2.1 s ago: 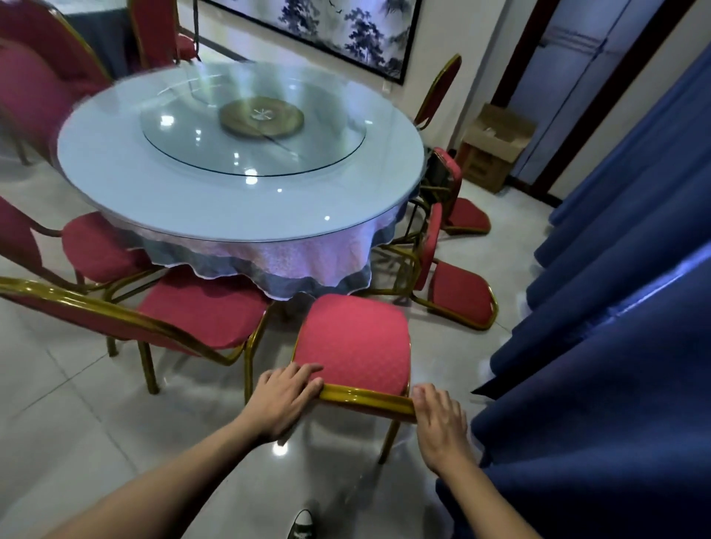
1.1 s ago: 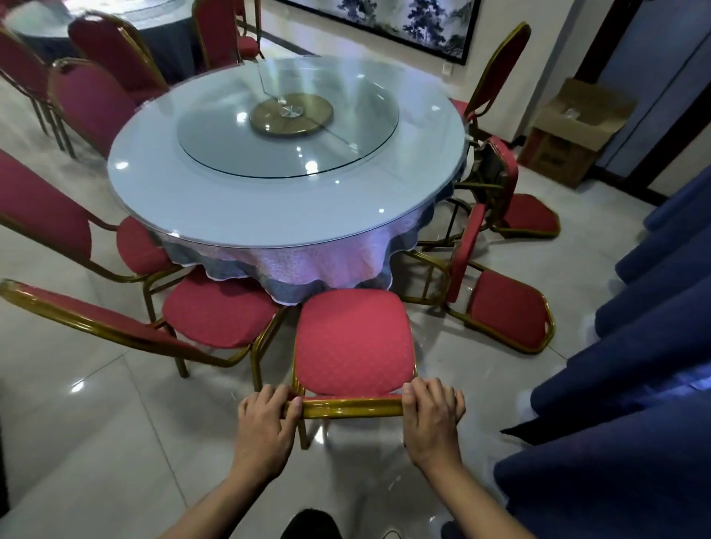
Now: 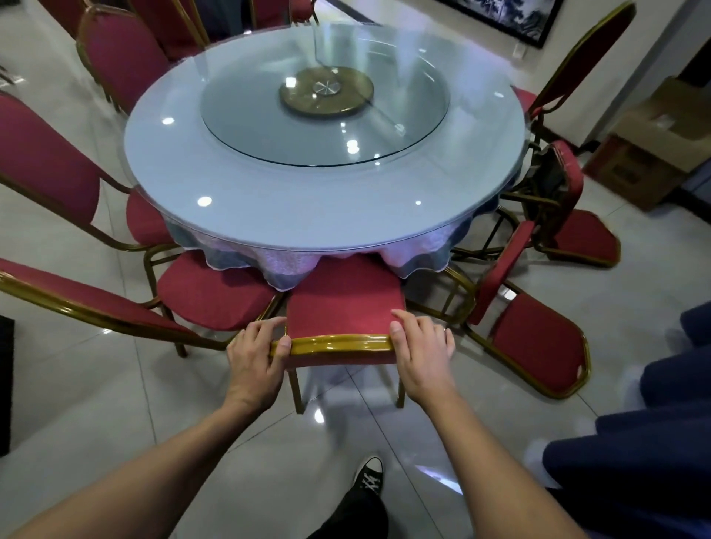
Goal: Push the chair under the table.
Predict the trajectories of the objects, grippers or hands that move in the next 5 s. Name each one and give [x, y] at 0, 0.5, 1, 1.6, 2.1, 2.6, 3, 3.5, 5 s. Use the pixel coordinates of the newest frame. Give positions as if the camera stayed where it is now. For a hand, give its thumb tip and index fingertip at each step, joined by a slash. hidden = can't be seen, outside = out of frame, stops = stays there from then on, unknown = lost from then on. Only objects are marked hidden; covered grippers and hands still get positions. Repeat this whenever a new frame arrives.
red chair with gold frame: [345, 308] [347, 307] [349, 309] [371, 293] stops
left hand: [283, 331]/[285, 320] [295, 326]/[295, 315] [293, 326]/[289, 313] [463, 274]/[457, 262] outside/[695, 222] outside outside outside outside/[676, 181]
right hand: [399, 319]/[393, 311] [408, 311]/[401, 305] [405, 316]/[402, 308] [547, 265]/[532, 251] outside outside outside outside [693, 127]/[660, 134]

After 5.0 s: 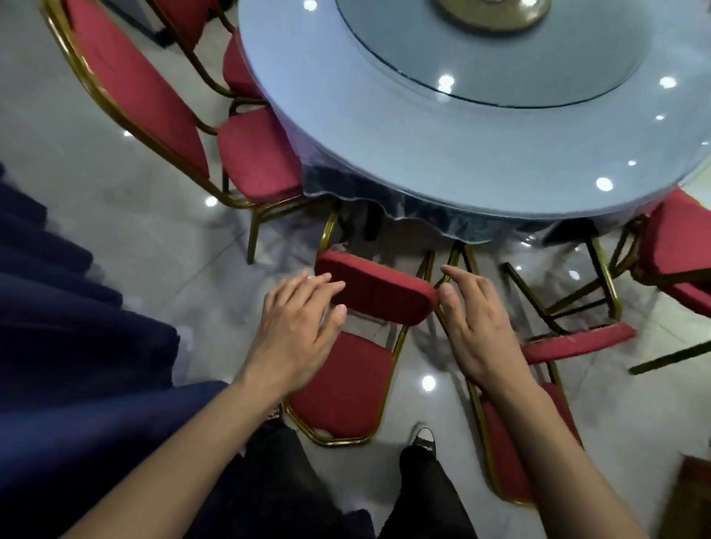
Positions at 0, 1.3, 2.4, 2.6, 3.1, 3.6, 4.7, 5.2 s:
red chair with gold frame: [361, 333] [351, 358] [350, 349] [344, 337] [363, 343] [356, 358] [362, 318] [355, 308]
left hand: [342, 306]/[343, 284] [314, 393]/[314, 376] [283, 388]/[280, 364] [263, 385]/[262, 360] [282, 408]/[277, 384] [259, 452]/[255, 424] [254, 375]/[243, 390] [286, 394]/[294, 345]
right hand: [448, 285]/[445, 265] [364, 400]/[374, 383] [359, 406]/[370, 386] [350, 413]/[362, 389] [368, 423]/[381, 399] [365, 461]/[375, 435] [399, 403]/[411, 415] [427, 396]/[419, 370]

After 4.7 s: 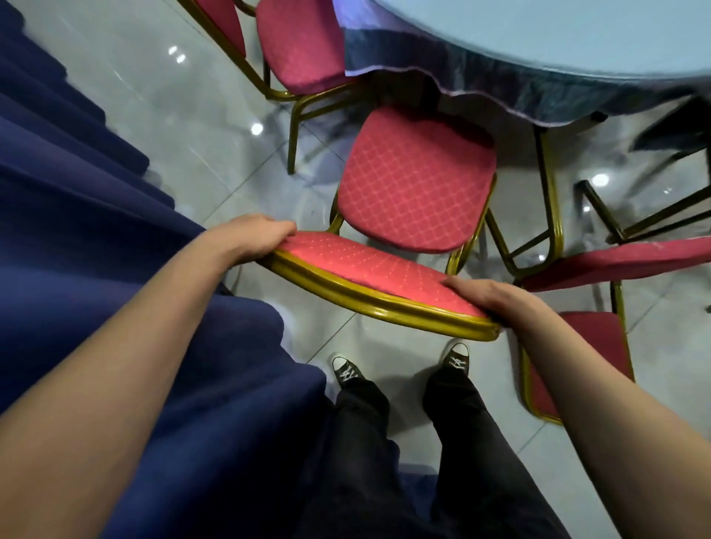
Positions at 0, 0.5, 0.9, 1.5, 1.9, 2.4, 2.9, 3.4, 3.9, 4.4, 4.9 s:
red chair with gold frame: [405, 217] [398, 201] [397, 198] [411, 155] [413, 150] [411, 144] [407, 155] stops
left hand: [294, 226]/[284, 247] [324, 216]/[333, 179] [324, 205]/[330, 165] [334, 102]/[342, 72] [329, 78]/[338, 50] [328, 87]/[334, 60] [454, 130]/[444, 80] outside outside outside outside
right hand: [442, 275]/[452, 296] [477, 233]/[469, 221] [470, 249]/[484, 216] [466, 159]/[491, 139] [462, 139]/[488, 122] [456, 144]/[478, 129] [553, 166]/[569, 123] outside outside outside outside

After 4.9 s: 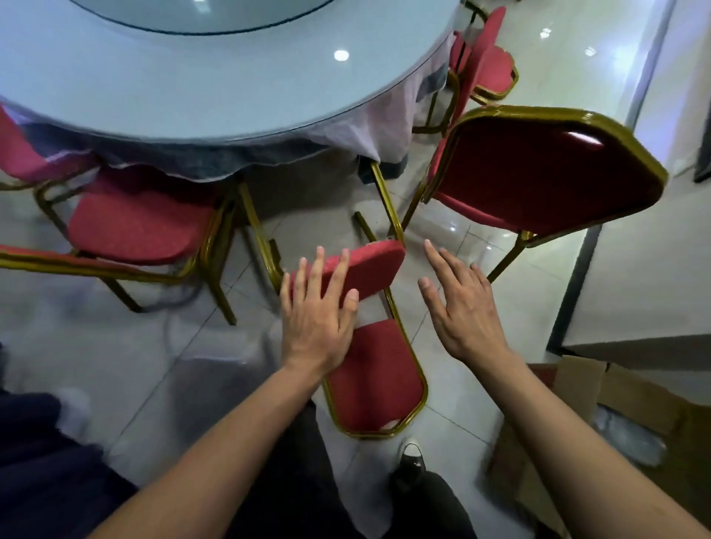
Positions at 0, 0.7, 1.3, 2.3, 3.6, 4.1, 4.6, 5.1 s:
red chair with gold frame: [367, 317] [367, 317] [365, 354] [357, 358] [355, 314] [349, 277] [336, 254] [322, 235]
left hand: [352, 293]/[342, 257] [368, 404]/[355, 380] [356, 402]/[345, 388] [338, 421]/[323, 403] [374, 482]/[357, 429] [344, 388]/[321, 341] [323, 325]/[306, 290] [295, 272]/[278, 243]
right hand: [429, 281]/[433, 245] [428, 367]/[425, 343] [401, 381]/[403, 361] [401, 391]/[404, 367] [461, 342]/[460, 339] [457, 325]/[439, 284] [440, 286]/[424, 246] [416, 243]/[403, 207]

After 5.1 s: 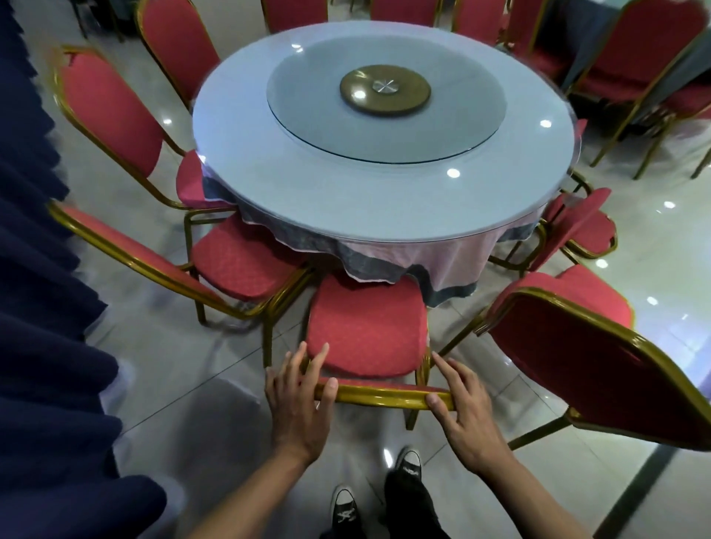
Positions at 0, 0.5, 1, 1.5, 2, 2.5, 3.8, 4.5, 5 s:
red chair with gold frame: [368, 336] [358, 313] [340, 305] [348, 296] [325, 304] stops
red chair with gold frame: [572, 350] [572, 350] [572, 350] [572, 350] [572, 350] [562, 333] [535, 337] [509, 335] [518, 319]
left hand: [327, 376]/[325, 344] [317, 295]/[310, 278] [312, 264]/[303, 253] [315, 264]/[308, 249] [423, 248]/[421, 231] [602, 290]/[595, 271] [600, 328]/[578, 324] [637, 375]/[596, 359] [690, 336]/[634, 321]
right hand: [432, 392]/[434, 354] [407, 307]/[409, 281] [396, 270]/[397, 251] [400, 269]/[407, 247] [520, 280]/[535, 253] outside [701, 399]/[696, 379] outside outside

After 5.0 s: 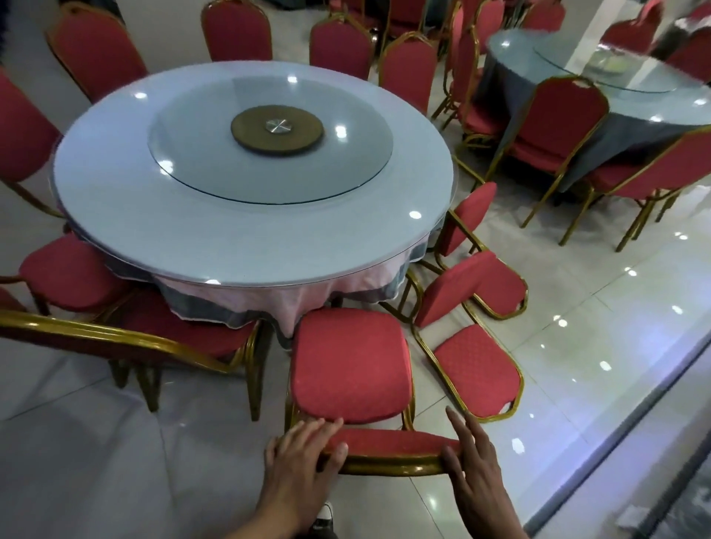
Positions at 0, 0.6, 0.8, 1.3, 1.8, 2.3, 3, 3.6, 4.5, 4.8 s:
red chair with gold frame: [353, 378] [352, 366] [346, 352] [336, 332] stops
left hand: [338, 440]/[337, 409] [377, 417]/[359, 396] [363, 380]/[344, 366] [336, 322]/[321, 313] [342, 324]/[326, 310] [458, 299]/[442, 276] [591, 277]/[567, 256] [581, 236]/[564, 222] [640, 247]/[606, 238] [655, 252]/[620, 244]
right hand: [446, 442]/[447, 408] [469, 394]/[458, 363] [457, 362]/[444, 337] [421, 308]/[414, 292] [427, 309]/[419, 290] [522, 286]/[512, 265] [636, 265]/[620, 249] [620, 222]/[611, 207] [638, 207]/[612, 200] [648, 217]/[624, 207]

